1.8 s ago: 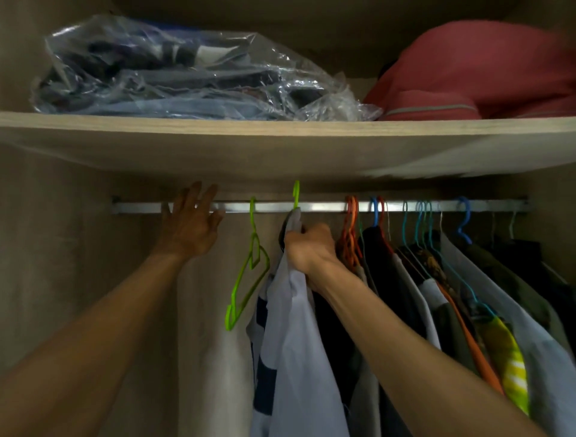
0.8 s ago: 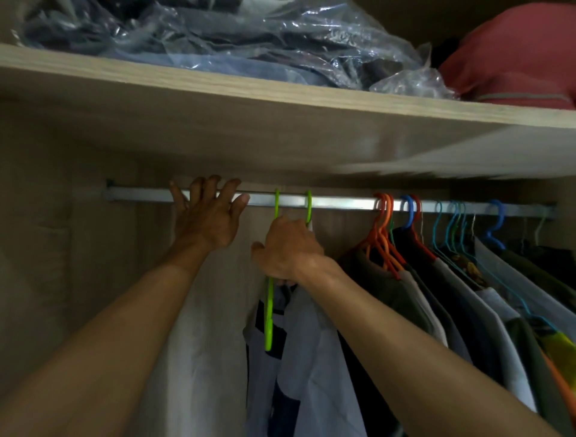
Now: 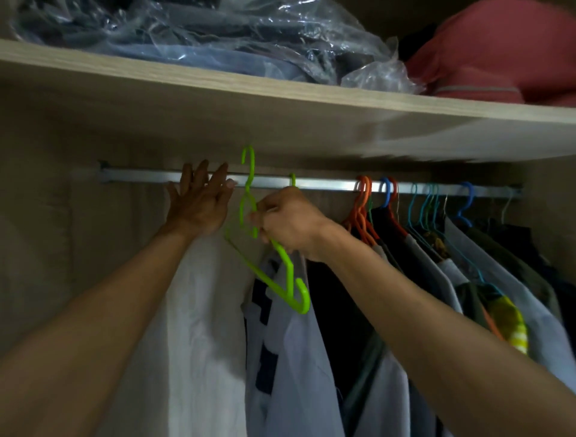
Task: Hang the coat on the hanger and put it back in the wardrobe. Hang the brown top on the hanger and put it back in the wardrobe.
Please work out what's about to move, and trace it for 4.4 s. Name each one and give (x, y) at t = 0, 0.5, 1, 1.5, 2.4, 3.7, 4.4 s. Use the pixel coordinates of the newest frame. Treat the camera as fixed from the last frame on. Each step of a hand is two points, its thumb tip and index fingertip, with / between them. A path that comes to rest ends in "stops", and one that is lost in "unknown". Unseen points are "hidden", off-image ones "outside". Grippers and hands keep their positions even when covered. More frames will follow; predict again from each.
green plastic hanger: (268, 248) (272, 337) hidden hidden hidden hidden hidden
left hand: (230, 183)/(226, 165) (220, 299)/(162, 340) unknown
right hand: (254, 217)/(258, 231) (298, 298)/(308, 313) unknown

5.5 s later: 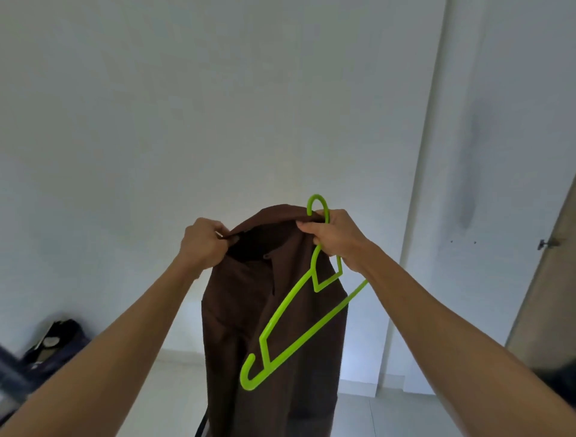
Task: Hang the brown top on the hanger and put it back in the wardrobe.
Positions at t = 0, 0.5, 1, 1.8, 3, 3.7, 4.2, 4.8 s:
green plastic hanger: (315, 293) (290, 286) (295, 254) (238, 234) (208, 203) (215, 221) (228, 224) (225, 232)
brown long-sleeved top: (275, 329) (270, 320) (224, 328) (215, 307) (182, 303) (234, 306) (230, 307) (226, 313)
left hand: (236, 237)/(231, 239) (200, 244)/(204, 240) (217, 221)/(218, 221) (210, 198)/(217, 210) (187, 176)/(191, 185) (189, 194)/(202, 215) (212, 207)/(209, 228) (219, 217)/(216, 232)
right hand: (298, 224)/(299, 228) (277, 226)/(279, 229) (283, 207)/(298, 206) (233, 178)/(235, 189) (247, 245)/(246, 245) (288, 194)/(282, 210) (306, 205)/(306, 218) (245, 195)/(253, 210)

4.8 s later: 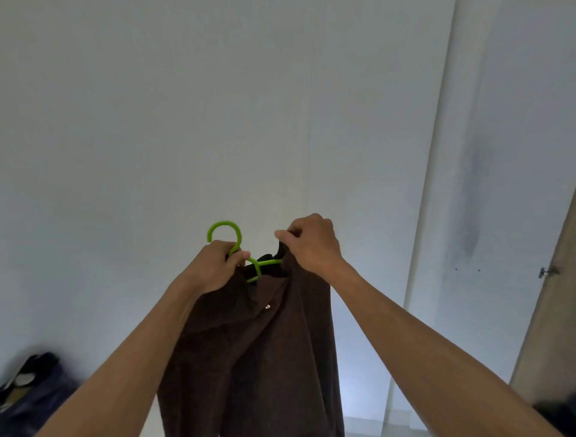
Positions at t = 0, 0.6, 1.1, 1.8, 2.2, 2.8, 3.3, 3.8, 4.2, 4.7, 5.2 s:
green plastic hanger: (252, 267) (244, 262) (242, 256) (268, 243) (272, 240) (263, 231) (268, 229) (301, 240) (314, 237) (290, 244) (256, 226)
brown long-sleeved top: (256, 356) (254, 351) (256, 345) (269, 333) (276, 329) (272, 324) (276, 317) (298, 322) (311, 331) (290, 338) (261, 321)
left hand: (247, 251)/(243, 266) (247, 226)/(245, 243) (242, 220)/(241, 238) (245, 233)/(236, 243) (235, 228)/(237, 238) (226, 224)/(231, 235) (229, 218)/(235, 222) (238, 217)/(247, 214) (218, 263)/(211, 266) (241, 236)/(247, 240) (209, 216)/(214, 219)
right hand: (277, 229)/(284, 244) (300, 253)/(296, 260) (291, 246)/(288, 246) (311, 235)/(310, 239) (323, 239)/(329, 235) (335, 222)/(334, 227) (308, 215)/(314, 215) (301, 155)/(297, 162) (307, 148)/(308, 160) (290, 158)/(287, 167) (320, 234)/(317, 237)

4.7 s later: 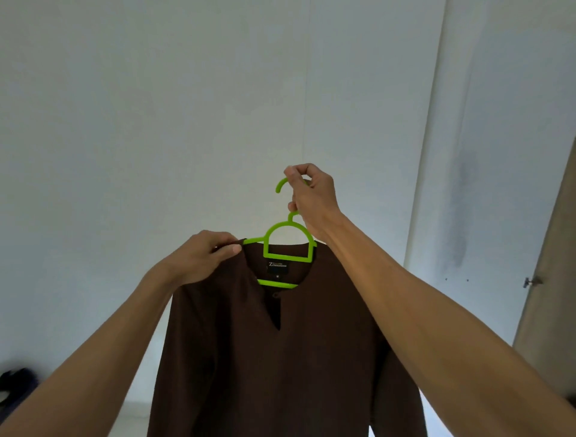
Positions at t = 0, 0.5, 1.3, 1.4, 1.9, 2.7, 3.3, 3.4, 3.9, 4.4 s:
green plastic hanger: (288, 255) (254, 237) (247, 230) (245, 230) (242, 228) (247, 231) (416, 249) (457, 248) (572, 243) outside
brown long-sleeved top: (288, 351) (257, 333) (244, 323) (247, 326) (246, 317) (234, 313) (398, 321) (439, 320) (565, 313) outside
left hand: (238, 246)/(244, 251) (206, 227)/(210, 229) (202, 223)/(205, 225) (202, 223)/(206, 224) (212, 221)/(215, 222) (221, 229)/(229, 228) (373, 239)/(373, 243) (403, 240)/(406, 243) (505, 238)/(510, 239) (552, 226)/(558, 227)
right hand: (288, 170)/(285, 178) (317, 245)/(313, 247) (311, 232)/(313, 237) (304, 238)/(308, 239) (295, 219)/(294, 229) (297, 221)/(298, 228) (447, 253)/(453, 261) (480, 255)/(492, 267) outside outside

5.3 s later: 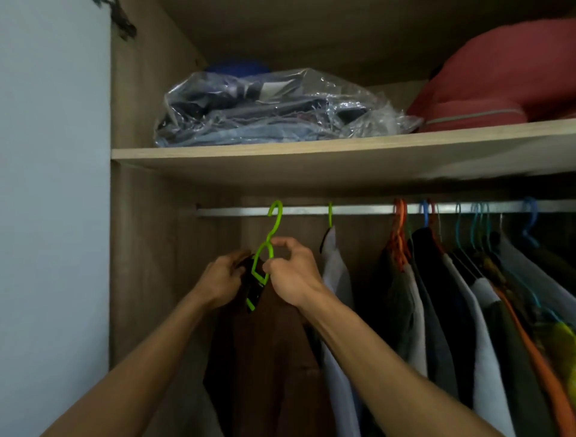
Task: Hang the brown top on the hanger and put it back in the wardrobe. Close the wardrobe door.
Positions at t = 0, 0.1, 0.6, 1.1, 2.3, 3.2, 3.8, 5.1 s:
green plastic hanger: (263, 268) (266, 255) (290, 219) (295, 226) (288, 234) (288, 234) hidden hidden
brown long-sleeved top: (270, 365) (271, 349) (289, 325) (293, 332) (269, 392) (269, 392) hidden hidden
left hand: (236, 273)/(248, 255) (238, 257)/(241, 233) (256, 212)/(255, 208) (258, 213)/(256, 210) outside unknown
right hand: (264, 265)/(264, 244) (267, 250)/(268, 232) (276, 226)/(282, 221) (274, 241)/(284, 230) outside/(53, 420) unknown

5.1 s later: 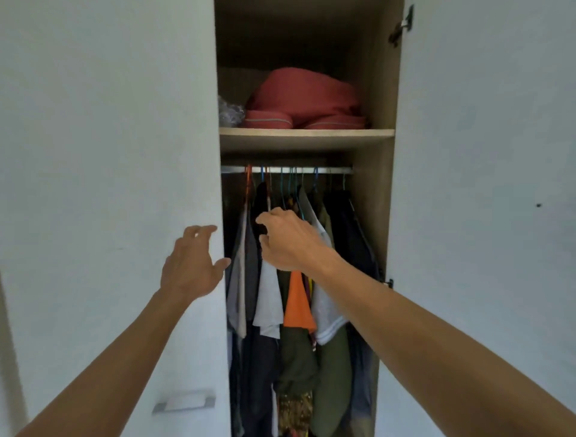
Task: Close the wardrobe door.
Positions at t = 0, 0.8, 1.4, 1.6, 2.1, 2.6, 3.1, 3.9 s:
mirrored wardrobe door: (486, 216) outside outside (536, 223) (357, 199) (323, 198) (316, 209) (341, 196)
white wardrobe door: hidden outside outside outside outside outside outside (541, 198)
left hand: (228, 259)/(211, 227) outside outside outside (313, 252)/(289, 174) (270, 245)/(243, 175) (278, 232)/(245, 179) (432, 243)/(417, 232)
right hand: (264, 237)/(260, 219) outside outside (567, 197)/(543, 162) (329, 229)/(336, 174) (297, 213)/(301, 173) (305, 209)/(301, 178) (420, 214)/(409, 193)

